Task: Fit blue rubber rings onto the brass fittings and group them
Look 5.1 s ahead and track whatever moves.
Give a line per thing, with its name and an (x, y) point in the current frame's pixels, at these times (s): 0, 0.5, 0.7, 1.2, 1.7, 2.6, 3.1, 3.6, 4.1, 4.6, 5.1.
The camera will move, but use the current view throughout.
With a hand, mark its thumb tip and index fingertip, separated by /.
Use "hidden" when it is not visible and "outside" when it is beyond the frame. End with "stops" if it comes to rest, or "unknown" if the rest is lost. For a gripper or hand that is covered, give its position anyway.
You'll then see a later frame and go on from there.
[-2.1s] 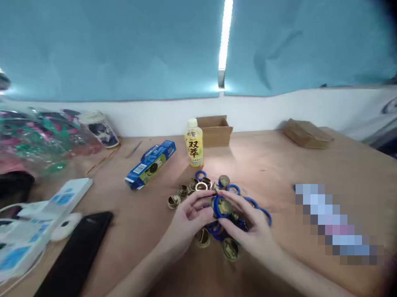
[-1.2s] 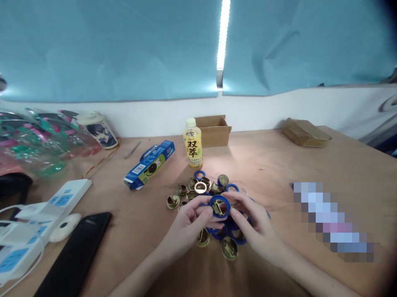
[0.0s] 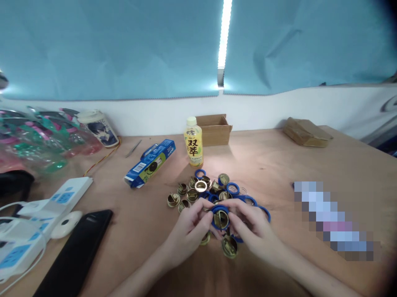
brass fitting: (221, 219) (219, 222) (221, 218) (221, 212) (222, 209) (219, 206) (211, 209) stops
blue rubber ring: (221, 218) (220, 221) (221, 217) (221, 213) (222, 208) (219, 208) (212, 211) stops
left hand: (216, 211)/(219, 217) (217, 214)/(216, 221) (218, 209)/(217, 218) (227, 222)/(227, 202) (227, 218)/(225, 211) (219, 216)/(221, 198) (222, 221)/(213, 199) stops
right hand: (229, 214)/(217, 207) (227, 218)/(219, 216) (228, 210)/(218, 210) (229, 211)/(221, 202) (227, 212)/(226, 193) (231, 210)/(223, 204) (252, 185)/(247, 186) (246, 188)/(244, 190) (250, 198)/(243, 203) (243, 195)/(244, 204) (245, 193)/(246, 200)

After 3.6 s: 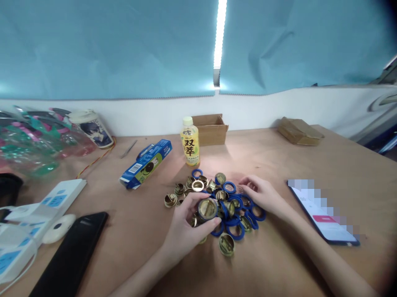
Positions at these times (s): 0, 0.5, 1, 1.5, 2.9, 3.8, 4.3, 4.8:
brass fitting: (208, 209) (209, 211) (209, 210) (209, 209) (214, 219) (215, 225) stops
blue rubber ring: (209, 211) (211, 213) (210, 212) (210, 211) (215, 219) (212, 225) stops
left hand: (218, 219)/(210, 199) (219, 222)/(212, 202) (219, 222)/(211, 201) (220, 221)/(211, 199) (227, 235)/(220, 205) (213, 229)/(220, 217) (212, 230)/(221, 222) (210, 227)/(218, 218)
right hand: (242, 186)/(240, 188) (246, 197)/(239, 201) (239, 194)/(241, 202) (241, 192)/(242, 199) (224, 217)/(226, 231) (227, 231)/(227, 249) (227, 234)/(224, 250) (225, 236)/(218, 242)

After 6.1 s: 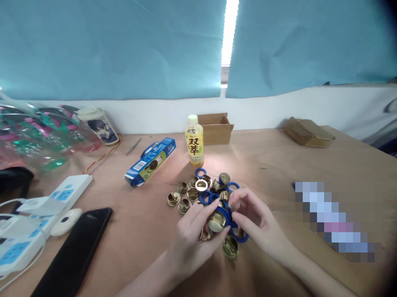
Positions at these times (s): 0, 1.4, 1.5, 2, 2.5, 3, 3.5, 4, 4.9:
brass fitting: (218, 221) (264, 179) stops
blue rubber ring: (222, 216) (260, 184) (263, 181) stops
brass fitting: hidden (234, 210) (234, 210) (232, 210) (227, 212) (227, 213) (232, 212) (229, 217) (230, 221)
blue rubber ring: hidden (228, 211) (228, 211) (224, 209) (221, 208) (215, 201) (217, 207) (222, 215) (224, 219)
left hand: (222, 225)/(221, 203) (213, 214)/(218, 209) (213, 214)/(218, 209) (218, 219)/(223, 205) (218, 219)/(225, 205) (213, 202)/(213, 197) (213, 205)/(215, 197) (227, 226)/(224, 204) (230, 238)/(229, 208)
right hand: (233, 214)/(233, 209) (246, 198)/(239, 198) (243, 206)/(233, 204) (235, 203)/(232, 207) (236, 209)/(230, 210) (240, 212)/(235, 211) (244, 208)/(236, 207) (239, 213)/(231, 212) (240, 215)/(231, 214)

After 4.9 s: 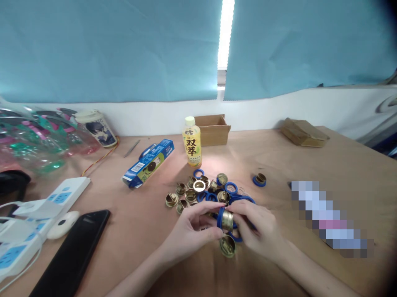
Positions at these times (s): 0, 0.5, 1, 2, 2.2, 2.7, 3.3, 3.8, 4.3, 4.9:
brass fitting: (227, 220) (226, 221) (225, 223) (225, 227) (224, 219) (220, 218) (220, 216) (222, 217) (221, 213) (221, 208)
blue rubber ring: (221, 218) (220, 219) (219, 221) (219, 226) (219, 216) (219, 213) (220, 211) (220, 212) (221, 208) (221, 212)
left hand: (227, 237)/(225, 208) (226, 238)/(225, 208) (226, 244)/(225, 211) (227, 252)/(222, 219) (222, 228)/(228, 207) (218, 220)/(230, 204) (216, 214)/(224, 199) (219, 219)/(225, 197) (212, 214)/(218, 203) (210, 215)/(211, 212)
right hand: (236, 214)/(227, 214) (235, 216)/(226, 216) (234, 218)/(227, 218) (232, 222)/(227, 225) (232, 217)/(227, 216) (226, 215)/(229, 217) (227, 213)/(233, 218) (228, 213)/(231, 216) stops

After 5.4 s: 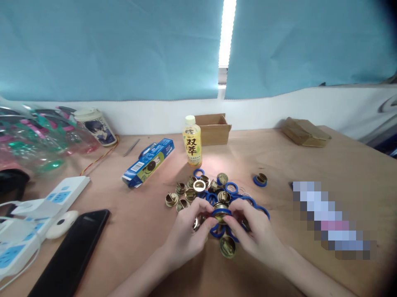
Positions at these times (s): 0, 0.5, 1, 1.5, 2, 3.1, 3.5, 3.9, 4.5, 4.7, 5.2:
brass fitting: (221, 216) (221, 219) (221, 219) (221, 216) (219, 206) (219, 205) (212, 208) (211, 208) (211, 207) (210, 207) (208, 209)
blue rubber ring: (221, 212) (221, 213) (221, 214) (221, 212) (219, 210) (218, 214) (213, 214) (212, 213) (211, 212) stops
left hand: (213, 217)/(212, 216) (215, 218)/(211, 220) (217, 217)/(211, 220) (216, 216)/(210, 218) (217, 215)/(209, 210) (224, 226)/(211, 205) (221, 222)/(208, 203) (220, 219)/(212, 207) (218, 217)/(212, 204) (218, 218)/(213, 199) (219, 222)/(209, 195)
right hand: (227, 217)/(230, 219) (228, 217)/(232, 220) (227, 215)/(233, 218) (228, 215)/(233, 218) (225, 215)/(229, 214) (231, 215)/(224, 216) (228, 218)/(219, 212) (254, 185)/(255, 194) (244, 189)/(250, 198) (248, 182)/(251, 189) (247, 181)/(247, 191)

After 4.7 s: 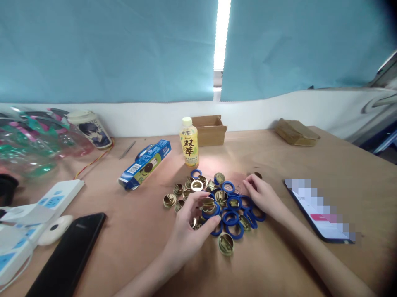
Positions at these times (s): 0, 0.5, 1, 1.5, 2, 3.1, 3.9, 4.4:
brass fitting: (208, 205) (206, 208) (211, 209) (214, 214) (216, 217) (217, 224) (219, 220) (219, 218)
blue rubber ring: (210, 210) (210, 208) (210, 209) (212, 214) (214, 217) (217, 225) (217, 220) (216, 218)
left hand: (216, 216)/(210, 198) (217, 220)/(207, 194) (220, 223)/(208, 200) (225, 231)/(213, 205) (227, 234)/(218, 204) (229, 241)/(222, 211) (221, 220)/(226, 209) (223, 224)/(221, 207)
right hand: (244, 181)/(247, 188) (243, 180)/(244, 190) (237, 192)/(240, 200) (228, 202)/(232, 215) (224, 210)/(228, 221) (219, 220)/(230, 229) (220, 210)/(224, 222) (220, 210)/(224, 220)

